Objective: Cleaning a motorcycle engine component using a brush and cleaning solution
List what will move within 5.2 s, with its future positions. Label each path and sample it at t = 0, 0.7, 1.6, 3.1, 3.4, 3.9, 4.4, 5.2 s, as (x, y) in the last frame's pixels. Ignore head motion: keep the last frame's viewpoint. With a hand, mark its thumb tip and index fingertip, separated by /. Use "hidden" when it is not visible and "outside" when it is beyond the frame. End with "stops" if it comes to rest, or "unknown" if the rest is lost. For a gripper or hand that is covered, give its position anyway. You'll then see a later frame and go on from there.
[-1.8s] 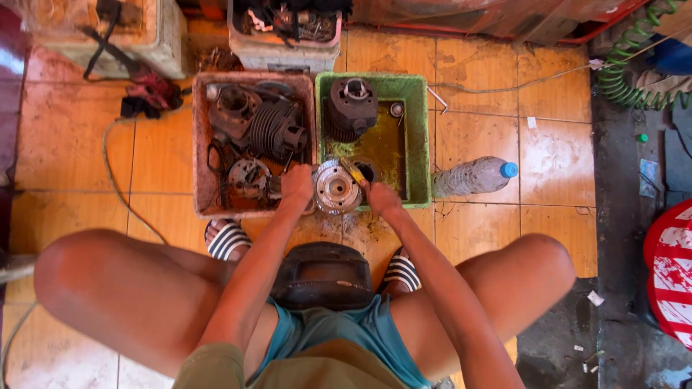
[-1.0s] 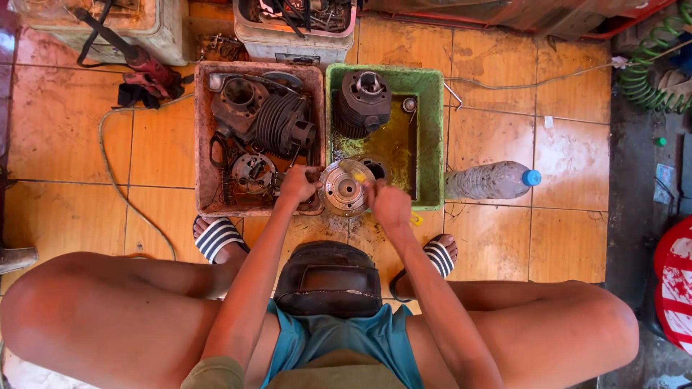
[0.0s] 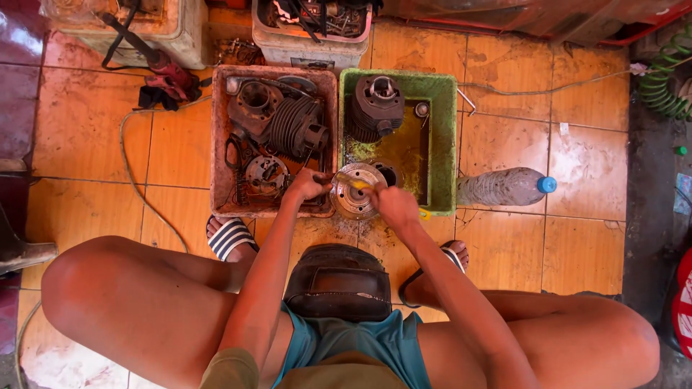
yellow-handled wire brush: (367, 188) (377, 185) (384, 195) stops
left hand: (334, 188)/(326, 181) (336, 186)/(328, 179) (360, 164)/(355, 162) stops
right hand: (366, 196)/(380, 194) (374, 188)/(389, 198) (384, 197)/(387, 222) (383, 220)/(383, 196) (382, 215)/(380, 195) (380, 212)/(378, 193) (385, 217)/(382, 195) (385, 222)/(383, 200)

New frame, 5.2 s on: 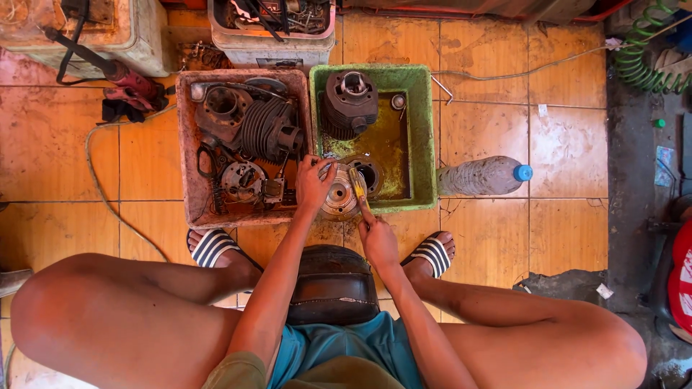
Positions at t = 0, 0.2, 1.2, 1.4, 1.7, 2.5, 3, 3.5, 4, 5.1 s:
right hand: (364, 222)/(362, 200) (363, 205)/(361, 181) (357, 213)/(354, 193) (356, 221)/(352, 201) (357, 217)/(357, 198) (363, 225)/(360, 205) (365, 214)/(361, 196) (367, 229)/(363, 212) (360, 217)/(356, 200) (357, 218)/(354, 204)

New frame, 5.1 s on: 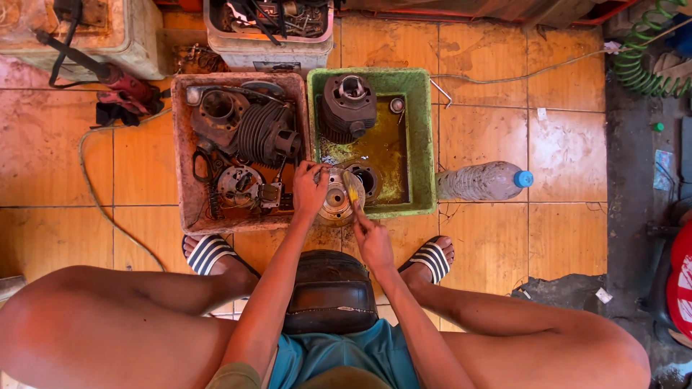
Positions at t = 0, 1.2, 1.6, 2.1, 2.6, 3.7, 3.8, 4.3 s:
yellow-handled wire brush: (354, 198) (360, 190) (360, 189) (354, 199) (350, 204) (350, 208) (358, 195) (348, 213)
right hand: (355, 225)/(353, 211) (362, 214)/(361, 195) (360, 213)/(357, 197) (359, 222)/(356, 207) (356, 228)/(352, 210) (357, 228)/(353, 211) (362, 219)/(359, 201) (355, 235)/(349, 216)

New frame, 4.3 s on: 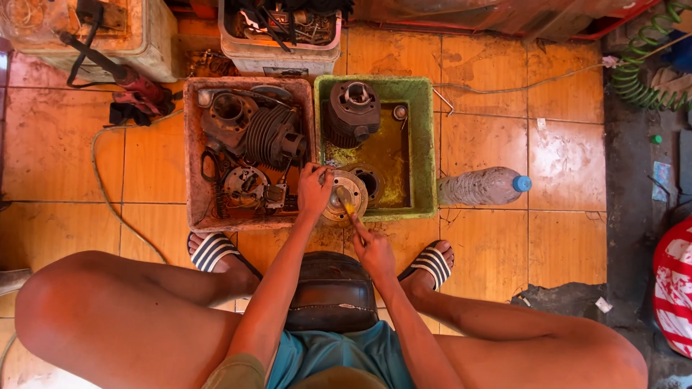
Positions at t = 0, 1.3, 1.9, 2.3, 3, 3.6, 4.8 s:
yellow-handled wire brush: (351, 212) (361, 194) (361, 198) (364, 197) (358, 184) (347, 186) (340, 195)
left hand: (329, 173)/(333, 172) (323, 172)/(332, 171) (323, 173)/(332, 172) (324, 172)/(332, 172) (314, 172)/(325, 169) (302, 170)/(317, 165) (308, 178)/(304, 178)
right hand: (357, 233)/(352, 215) (364, 216)/(362, 203) (365, 223)/(363, 206) (364, 222)/(363, 208) (364, 207)/(362, 193) (353, 213)/(349, 204) (351, 216)/(354, 215)

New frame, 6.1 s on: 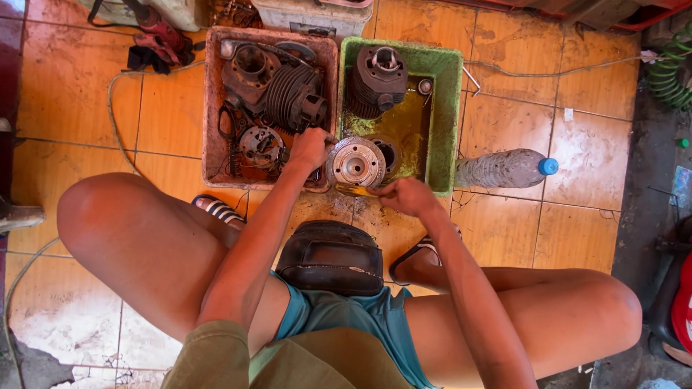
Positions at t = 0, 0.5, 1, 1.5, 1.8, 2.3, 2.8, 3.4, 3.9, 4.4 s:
yellow-handled wire brush: (365, 191) (381, 185) (380, 190) (375, 198) (398, 192) (394, 179) (382, 186) (376, 182) (361, 166) (360, 154)
left hand: (333, 149)/(335, 146) (333, 150)/(332, 145) (333, 149)/(330, 145) (331, 149)/(332, 144) (331, 149)/(332, 147) (332, 152)/(329, 150) (329, 156)/(328, 151) (331, 156)/(332, 148) (333, 142)/(331, 141) (320, 136)/(319, 137)
right hand: (378, 203)/(379, 197) (387, 194)/(389, 189) (386, 197)/(391, 192) (377, 201)/(389, 200) (399, 192)/(417, 192) (388, 180)/(406, 180) (378, 188)/(395, 187) (367, 183)/(378, 181) (358, 167)/(370, 171) (362, 158)/(372, 162)

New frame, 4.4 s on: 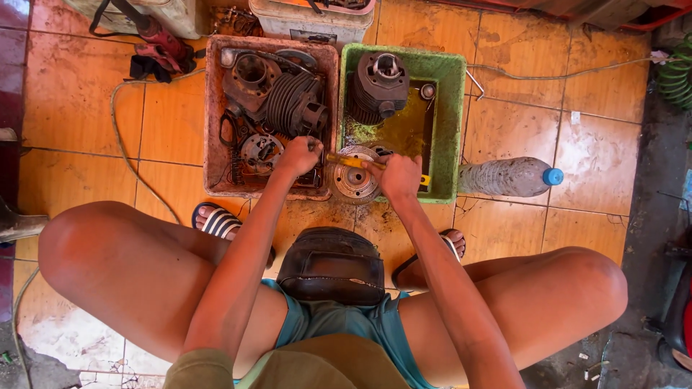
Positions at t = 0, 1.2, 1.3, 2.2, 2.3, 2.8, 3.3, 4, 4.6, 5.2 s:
yellow-handled wire brush: (361, 164) (364, 175) (367, 170) (378, 189) (390, 187) (388, 200) (390, 191) (395, 192) (401, 182) (392, 178)
left hand: (321, 146)/(320, 146) (316, 159)/(315, 159) (317, 159)/(316, 159) (333, 163)/(333, 160) (334, 164)/(333, 160) (330, 164)/(331, 157) (334, 166)/(333, 162) stops
right hand: (363, 169)/(373, 173) (365, 179)/(377, 182) (368, 174)/(378, 179) (374, 190)/(387, 191) (386, 191)/(407, 190) (386, 203)/(406, 208) (390, 193)/(399, 193) (393, 197)/(405, 193) (401, 185)/(411, 177) (391, 180)/(401, 174)

